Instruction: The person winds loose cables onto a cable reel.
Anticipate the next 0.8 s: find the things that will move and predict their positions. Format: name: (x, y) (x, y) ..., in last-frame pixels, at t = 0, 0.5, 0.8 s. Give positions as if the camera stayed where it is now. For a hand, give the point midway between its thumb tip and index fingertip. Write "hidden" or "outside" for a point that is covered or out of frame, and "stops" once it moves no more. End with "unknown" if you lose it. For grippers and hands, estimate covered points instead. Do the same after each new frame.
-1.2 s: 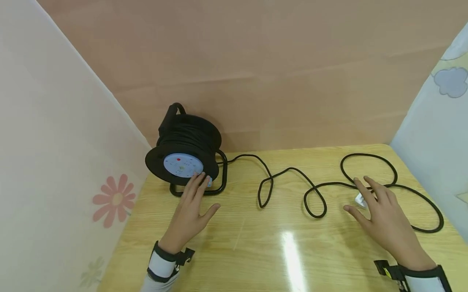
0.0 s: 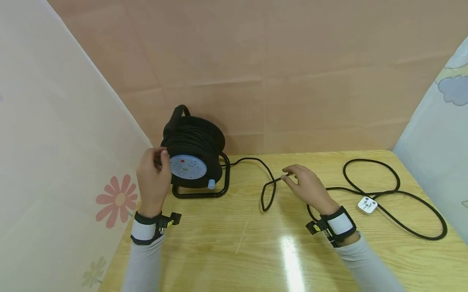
left hand: (166, 151) (163, 128) (168, 122)
right hand: (288, 175) (267, 173) (250, 171)

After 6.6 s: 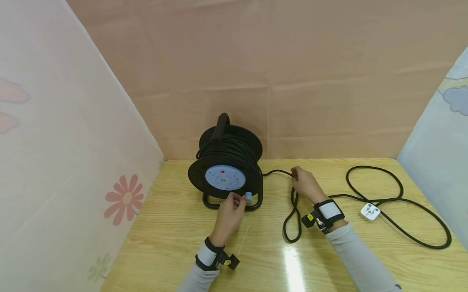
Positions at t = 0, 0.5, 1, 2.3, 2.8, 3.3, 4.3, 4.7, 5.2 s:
left hand: (248, 201) (256, 202) (257, 202) (251, 206) (243, 204) (237, 204) (221, 201) (216, 199) (213, 198)
right hand: (296, 175) (296, 178) (296, 177) (292, 179) (287, 180) (286, 186) (285, 190) (287, 192) (296, 202)

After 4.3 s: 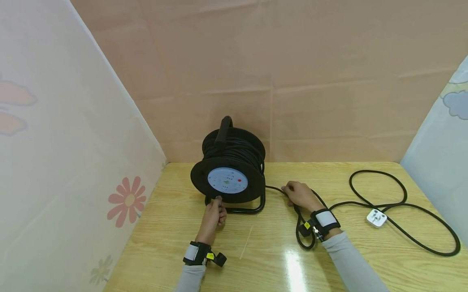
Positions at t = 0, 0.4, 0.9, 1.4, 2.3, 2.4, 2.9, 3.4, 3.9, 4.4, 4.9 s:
left hand: (223, 204) (218, 201) (215, 201) (216, 200) (216, 200) (216, 200) (217, 200) (217, 201) (217, 200) (213, 199) (209, 196)
right hand: (288, 193) (290, 196) (299, 205) (296, 208) (299, 204) (300, 205) (299, 207) (293, 204) (292, 199) (293, 195) (293, 192)

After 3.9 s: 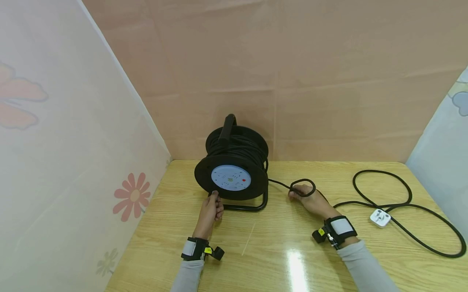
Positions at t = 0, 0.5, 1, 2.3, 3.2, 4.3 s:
left hand: (220, 198) (217, 196) (212, 193) (210, 191) (208, 190) (204, 184)
right hand: (294, 197) (296, 193) (296, 190) stops

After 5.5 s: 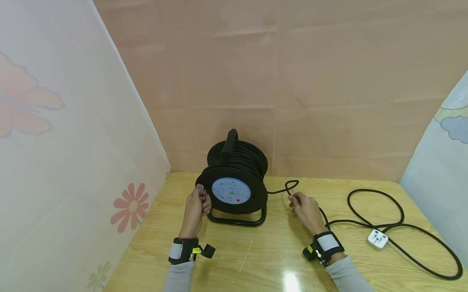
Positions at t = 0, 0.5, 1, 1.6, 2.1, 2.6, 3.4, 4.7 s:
left hand: (205, 191) (206, 187) (207, 186) (208, 186) (208, 185) (208, 185) (211, 182) (231, 180)
right hand: (294, 200) (294, 200) (289, 200) (285, 203) (285, 200) (287, 201) (292, 202) (289, 205)

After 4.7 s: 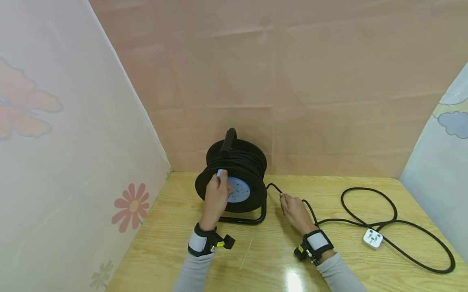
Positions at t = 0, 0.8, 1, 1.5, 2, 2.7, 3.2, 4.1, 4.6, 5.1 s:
left hand: (230, 179) (244, 182) (246, 183) (256, 185) (264, 189) (269, 194) (269, 196) (271, 198) stops
right hand: (287, 203) (284, 205) (283, 205) (281, 207) (283, 207) (289, 201) (299, 197) (302, 210) (312, 221) (321, 223)

